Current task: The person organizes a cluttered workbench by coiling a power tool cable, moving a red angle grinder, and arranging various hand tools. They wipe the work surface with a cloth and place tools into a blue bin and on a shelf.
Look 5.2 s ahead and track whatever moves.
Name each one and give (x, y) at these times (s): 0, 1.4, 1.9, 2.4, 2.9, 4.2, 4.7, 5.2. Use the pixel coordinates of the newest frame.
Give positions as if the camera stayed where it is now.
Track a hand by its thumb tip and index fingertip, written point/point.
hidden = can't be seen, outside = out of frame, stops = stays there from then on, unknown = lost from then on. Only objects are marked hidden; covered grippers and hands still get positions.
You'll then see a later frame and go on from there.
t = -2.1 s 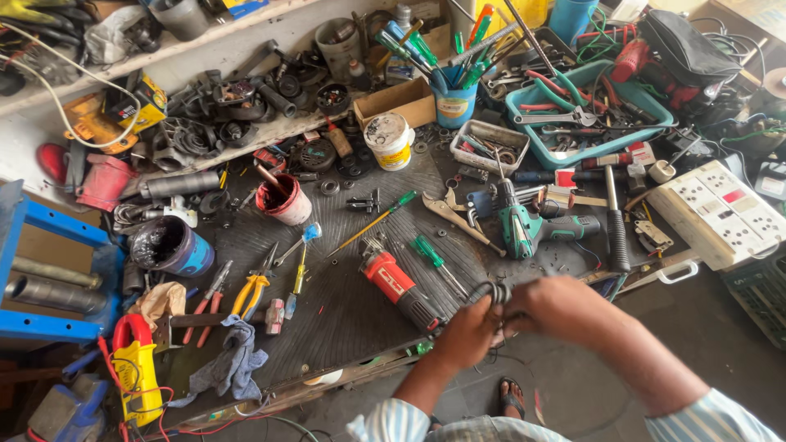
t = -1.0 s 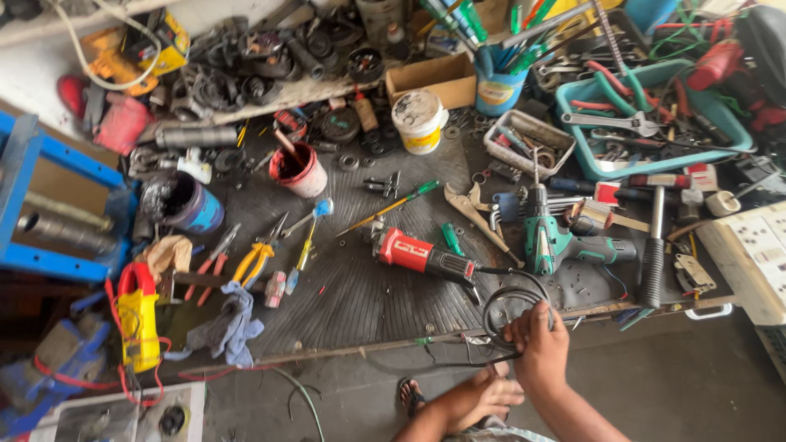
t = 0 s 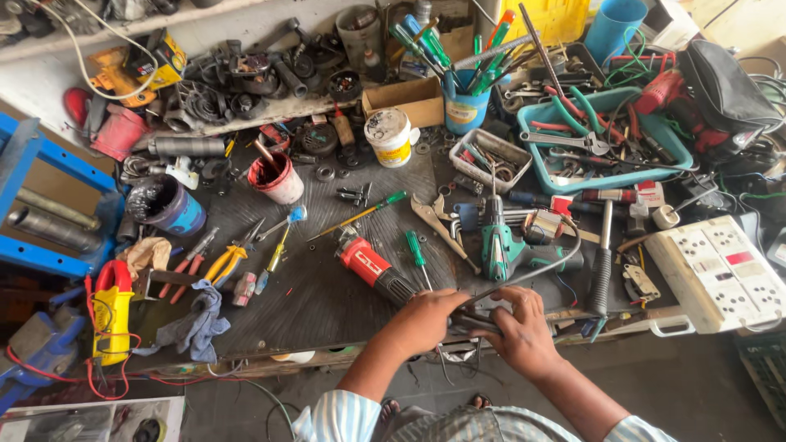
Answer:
black power cable of the grinder: (481, 314) (455, 339) (446, 347) (443, 355) (447, 359) (454, 362) (453, 359) (445, 355)
left hand: (443, 313)/(467, 294) (438, 354)/(444, 377) (457, 363)/(450, 375) (460, 430)/(448, 427) (389, 369)/(389, 363) (425, 364)/(434, 354) (441, 373)/(446, 348) (335, 296)/(335, 286)
right hand: (474, 335)/(496, 318) (471, 348)/(473, 337) (470, 362)/(454, 358) (471, 344)/(452, 356) (471, 326)/(459, 344) (467, 325)/(455, 343) (460, 331)/(451, 349) (461, 331)/(455, 349)

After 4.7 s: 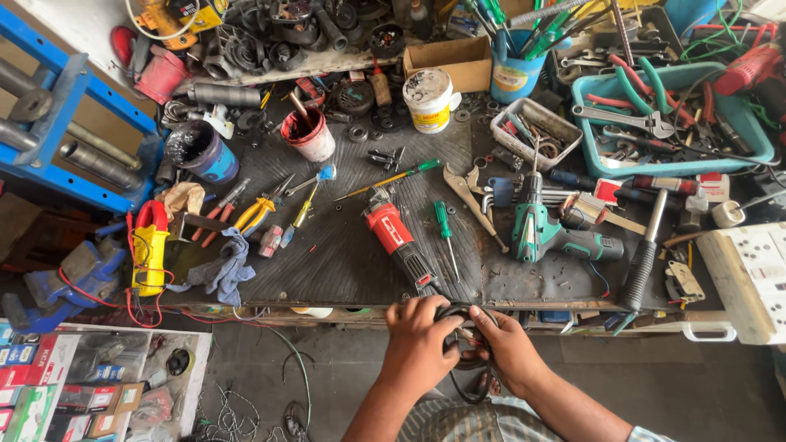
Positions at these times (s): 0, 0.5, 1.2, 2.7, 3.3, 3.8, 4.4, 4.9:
red angle grinder: (398, 241) (398, 241) (398, 241) (398, 241) (394, 237) (394, 244) (509, 279) (758, 406)
black power cable of the grinder: (465, 334) (458, 329) (467, 325) (486, 317) (485, 331) (460, 337) (613, 426) outside
left hand: (452, 346)/(459, 323) (355, 258)/(356, 248) (438, 299)/(437, 263) (468, 309)/(473, 279) (404, 272)/(405, 258) (414, 251)/(380, 249) (518, 303)/(523, 274) outside/(735, 385)
right hand: (476, 308)/(465, 324) (477, 308)/(468, 325) (466, 327)/(466, 327) (521, 321)/(538, 307) (506, 360)/(507, 335) (460, 354)/(467, 344) outside/(677, 438) outside

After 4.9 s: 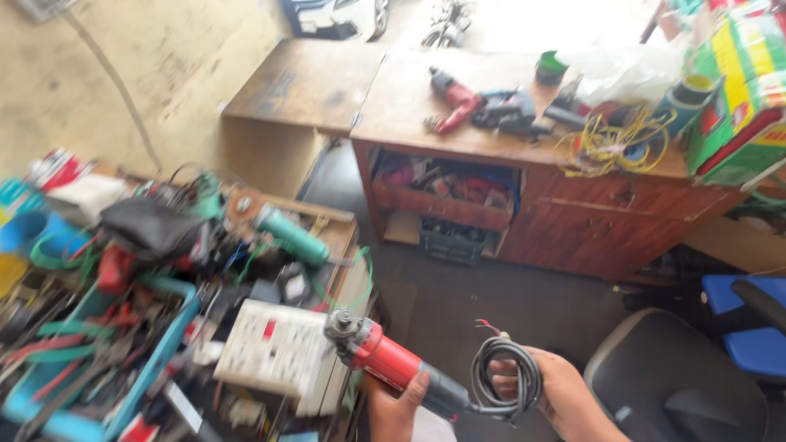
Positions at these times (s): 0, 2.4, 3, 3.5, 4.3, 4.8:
left hand: (424, 376)/(389, 350) outside/(405, 441) outside outside outside outside
right hand: (520, 351)/(501, 355) (376, 398)/(342, 385) outside outside outside outside

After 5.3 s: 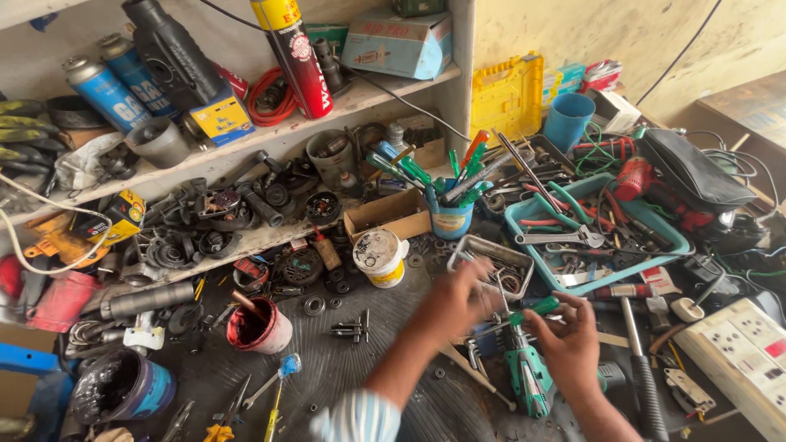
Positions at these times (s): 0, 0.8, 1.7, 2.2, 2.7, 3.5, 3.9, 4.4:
short green-handled screwdriver: (523, 316) (434, 302) stops
hex key set in blue holder: (486, 339) (487, 338) (465, 321) (431, 325) (377, 240) (274, 87) (264, 78) (262, 76)
teal cordless drill: (533, 374) (525, 396) (541, 396) stops
left hand: (490, 293)/(480, 264) (462, 337)/(466, 319) (454, 323)/(444, 309) (420, 329)/(415, 303) (397, 317)/(408, 317) (304, 131)/(311, 139) (278, 104)/(287, 106) (292, 115)/(293, 121)
right hand: (527, 317)/(550, 294) (518, 440)/(522, 351) (511, 394)/(530, 341) (450, 366)/(447, 366) (399, 305)/(393, 275) (449, 381)/(443, 351) (454, 380)/(445, 360) (452, 384)/(444, 370)

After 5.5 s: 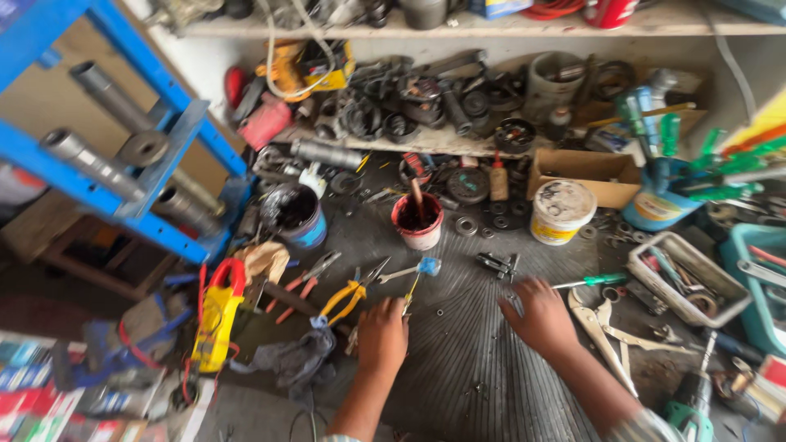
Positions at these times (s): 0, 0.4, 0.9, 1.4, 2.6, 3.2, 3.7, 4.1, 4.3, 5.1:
small black bearing puller: (499, 265) (484, 266) (695, 336) (769, 314) hidden hidden hidden hidden hidden hidden
yellow tester screwdriver: (409, 296) (400, 310) (385, 311) stops
left hand: (406, 320)/(403, 305) (400, 323)/(399, 304) (453, 336)/(458, 319) (477, 357)/(482, 343) (441, 326)/(438, 311) (494, 299)/(501, 290) (505, 304)/(499, 301) (476, 302)/(474, 300) (459, 333)/(456, 327) (440, 338)/(433, 330)
right hand: (502, 304)/(509, 286) (489, 282)/(482, 252) (689, 343)/(679, 328) (737, 318)/(753, 316) (484, 390)/(485, 368) (485, 386)/(489, 372) (523, 380)/(528, 371) (521, 370)/(526, 363) (489, 348)/(493, 339) (533, 333)/(526, 334)

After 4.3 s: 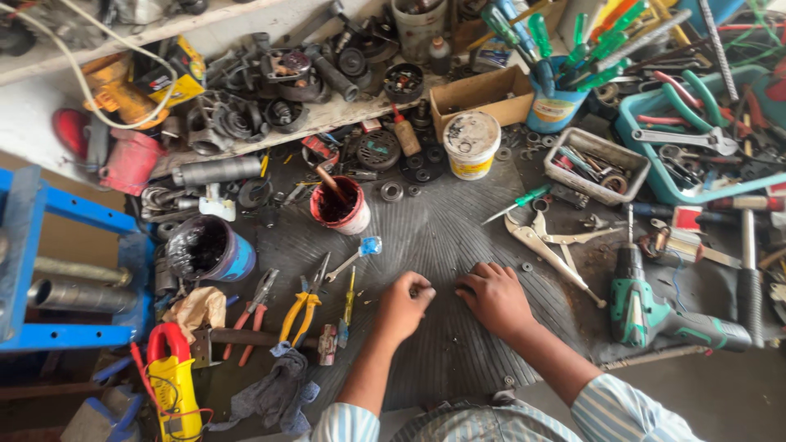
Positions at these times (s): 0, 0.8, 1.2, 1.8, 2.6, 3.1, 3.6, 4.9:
blue-grey cloth rag: (278, 390) (278, 390) (278, 390) (278, 390) (278, 390) (278, 390) (278, 390) (463, 356)
left hand: (430, 291)/(425, 287) (415, 303)/(406, 298) (409, 293)/(409, 290) (429, 287)/(444, 282) (430, 230)/(434, 230) (411, 157)/(427, 143) (451, 358)/(444, 344) (473, 376)/(484, 373)
right hand: (461, 294)/(461, 284) (494, 263)/(488, 266) (460, 285)/(464, 272) (446, 303)/(443, 288) (484, 315)/(484, 296) (510, 313)/(502, 300) (480, 343)/(471, 323) (542, 275)/(541, 259)

